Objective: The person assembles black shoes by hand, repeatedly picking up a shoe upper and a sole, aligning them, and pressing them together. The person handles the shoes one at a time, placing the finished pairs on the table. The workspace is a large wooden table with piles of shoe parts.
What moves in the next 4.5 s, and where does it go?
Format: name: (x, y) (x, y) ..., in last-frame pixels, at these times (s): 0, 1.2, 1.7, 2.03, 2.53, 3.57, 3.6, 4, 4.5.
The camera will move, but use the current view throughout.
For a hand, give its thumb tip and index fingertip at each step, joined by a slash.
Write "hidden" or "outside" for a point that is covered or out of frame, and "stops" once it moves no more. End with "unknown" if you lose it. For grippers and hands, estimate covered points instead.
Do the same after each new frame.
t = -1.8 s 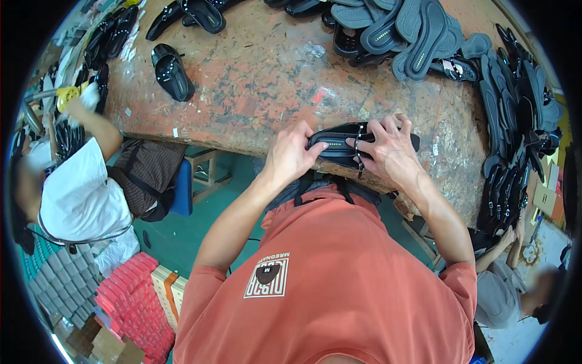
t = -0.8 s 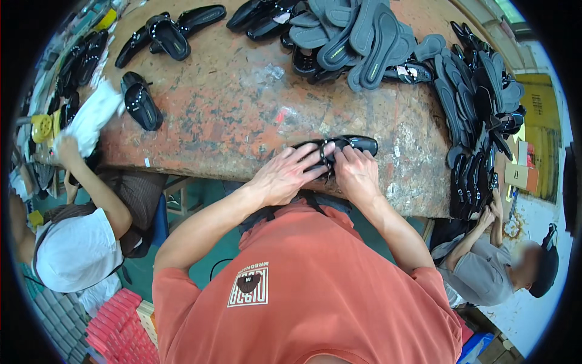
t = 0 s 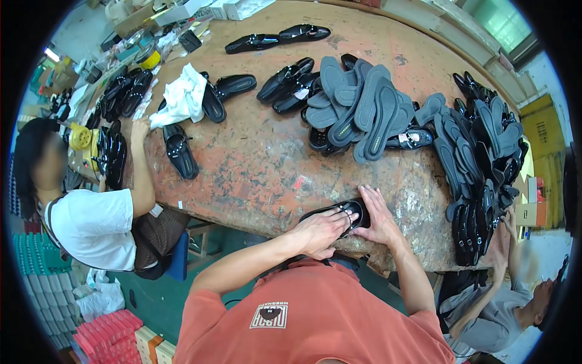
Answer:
black studded patent mule: (338, 218) (224, 161) (210, 146) stops
black studded patent mule: (285, 79) (285, 79) (285, 79) (285, 79) (285, 79) (259, 113) (261, 132) (330, 215) (330, 216)
black insole with gold lettering: hidden hidden hidden hidden (326, 175) (381, 200) (384, 199) (375, 217) (328, 216)
black insole with gold lettering: hidden hidden hidden (341, 201) (312, 195) (257, 160) stops
black insole with gray underside: hidden hidden hidden (367, 170) (335, 163) (282, 152) stops
left hand: (333, 246)/(352, 218) (212, 192)/(193, 180) (303, 172)/(272, 134) (348, 186)/(348, 173) (297, 207)/(305, 177) (236, 148)/(234, 148) (238, 166)/(237, 165) (304, 227)/(304, 205) (289, 226)/(288, 211)
right hand: (353, 233)/(362, 185) (389, 153)/(380, 130) (449, 96)/(455, 77) (359, 183)/(386, 148) (333, 216)/(339, 174) (377, 216)/(391, 205) (379, 216)/(394, 205) (385, 228)/(384, 219) (333, 227)/(328, 220)

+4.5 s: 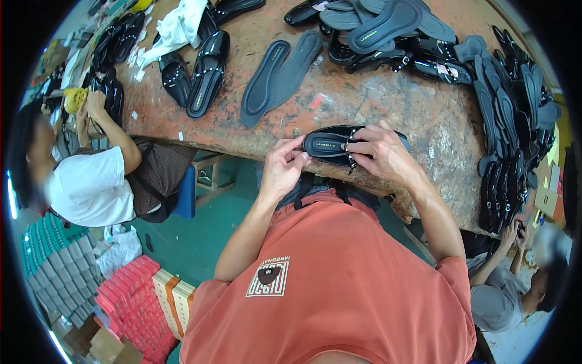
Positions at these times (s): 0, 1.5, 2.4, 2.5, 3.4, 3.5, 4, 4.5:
black studded patent mule: (353, 146) (360, 143) (368, 147) (364, 147) (391, 142) (304, 107) (170, 71) (170, 71)
black insole with gold lettering: (350, 145) (360, 138) (365, 146) (362, 147) (302, 108) (293, 103) (167, 75) (167, 75)
black insole with gold lettering: (265, 79) (265, 79) (265, 79) (265, 79) (265, 79) (265, 79) (268, 68) (350, 111)
black insole with gray underside: (293, 71) (293, 71) (293, 71) (293, 71) (293, 71) (293, 71) (268, 55) (390, 116)
left hand: (304, 154)/(303, 137) (331, 173)/(350, 157) (345, 181)/(377, 146) (345, 183)/(376, 149) (378, 157)/(393, 109) (292, 125)/(272, 87) (278, 103)/(253, 78) (296, 147)/(301, 142)
right hand: (355, 158)/(350, 149) (362, 156)/(364, 143) (377, 166)/(390, 113) (379, 165)/(392, 114) (390, 185)/(385, 158) (373, 155)/(369, 127) (277, 77)/(285, 69) (381, 123)/(378, 102)

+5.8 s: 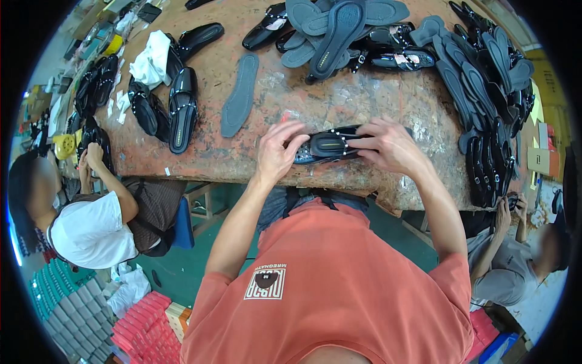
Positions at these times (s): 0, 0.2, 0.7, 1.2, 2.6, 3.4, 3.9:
black studded patent mule: (344, 145) (336, 147) (334, 148) (332, 151) (343, 150) (265, 121) (146, 78)
black insole with gold lettering: (350, 144) (333, 148) (329, 149) (327, 153) (340, 151) (244, 124) hidden
black insole with gray underside: (240, 96) (240, 96) (240, 96) (240, 96) (240, 96) (240, 96) (286, 113)
left hand: (299, 136)/(296, 125) (287, 156)/(284, 148) (298, 162)/(290, 148) (315, 183)/(319, 158) (336, 178)/(356, 148) (230, 147)/(214, 132) (202, 36)/(184, 21)
right hand: (365, 155)/(358, 145) (345, 157)/(337, 149) (341, 157)/(328, 150) (348, 154)/(336, 139) (359, 166)/(364, 115) (342, 147)/(324, 122) (292, 145)/(282, 127)

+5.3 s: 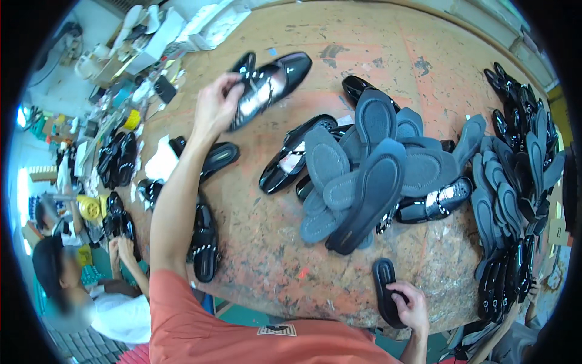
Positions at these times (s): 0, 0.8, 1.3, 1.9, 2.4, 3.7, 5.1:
black studded patent mule: (271, 88) (340, 298) (331, 297) (334, 300) (344, 294) (339, 293) (370, 304)
black studded patent mule: (241, 71) (252, 254) stops
black insole with gray underside: (389, 291) (381, 315) (323, 310) (323, 315) (337, 308) (329, 308) hidden
left hand: (241, 90)/(240, 81) (317, 284)/(317, 273) (297, 300)/(293, 285) (305, 301)/(299, 291) (312, 312)/(339, 298) (321, 313)/(350, 293) (342, 324)/(369, 321)
right hand: (395, 297)/(390, 288) (398, 306)/(401, 296) (338, 304)/(331, 298) (337, 302)/(331, 295) (350, 301)/(357, 290) (355, 302)/(364, 265) (380, 317)/(380, 299)

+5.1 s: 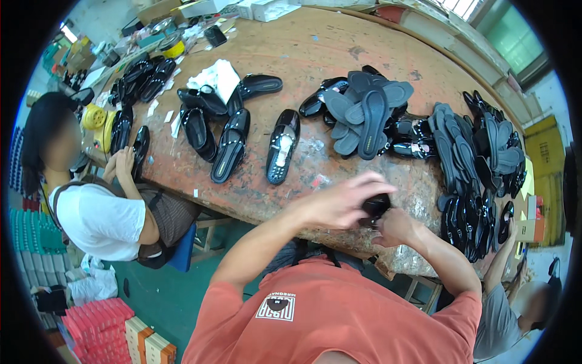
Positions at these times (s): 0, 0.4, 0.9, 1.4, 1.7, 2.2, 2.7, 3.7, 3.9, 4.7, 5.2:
black studded patent mule: (375, 206) (210, 120) stops
black studded patent mule: hidden hidden hidden hidden (376, 143) (374, 147) (337, 200) (346, 215) stops
black insole with gold lettering: (373, 123) (373, 130) (338, 168) (374, 157) (381, 182) (387, 209) (397, 202) (343, 217) (341, 217) (348, 213) (351, 213)
bunch of gray insoles: (361, 109) (365, 107) (352, 142) (357, 144) (311, 96) (314, 105) stops
left hand: (357, 212)/(388, 187) (226, 140)/(206, 129) (328, 142)/(324, 135) (343, 144)/(341, 128) (288, 94)/(273, 83) (361, 156)/(351, 144) (312, 225)/(315, 195) (313, 232)/(303, 212) (313, 233)/(303, 213) (319, 246)/(332, 224) (320, 242)/(347, 219)
right hand: (375, 241)/(374, 227) (375, 123)/(360, 118) (339, 171)/(337, 167) (353, 188)/(352, 187) (370, 230)/(375, 218) (378, 230)/(395, 215) (392, 222)/(403, 211) (350, 224)/(344, 218) (344, 226)/(337, 220) (370, 216)/(370, 199) (360, 224)/(363, 213)

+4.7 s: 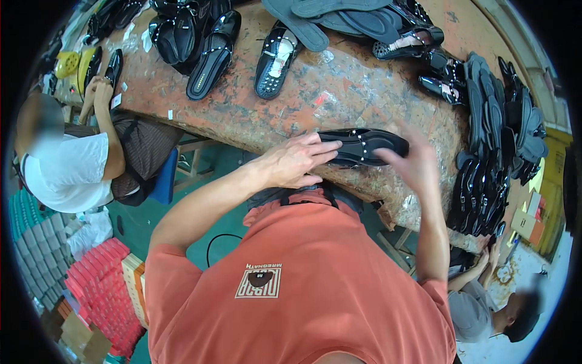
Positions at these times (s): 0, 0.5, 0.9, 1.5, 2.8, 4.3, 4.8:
black studded patent mule: (276, 60) (276, 60) (276, 60) (276, 60) (276, 60) (352, 148) (350, 149)
black studded patent mule: (356, 147) (355, 148) (356, 147) (360, 148) outside stops
black insole with gold lettering: (359, 146) (361, 147) (351, 148) (358, 148) outside stops
black insole with gray underside: (336, 5) (336, 5) (336, 5) (336, 5) (355, 7) (349, 147) (346, 149)
left hand: (316, 179)/(335, 155) (319, 174)/(354, 151) (318, 173)/(355, 150) (352, 174)/(374, 154) (255, 64)/(243, 56) (309, 146)/(303, 137) (322, 168)/(335, 146)
right hand: (382, 154)/(385, 134) (370, 161)/(374, 149) (366, 157)/(369, 153) (369, 169)/(386, 117) (350, 0)/outside (353, 158)/(348, 150) (365, 156)/(364, 136)

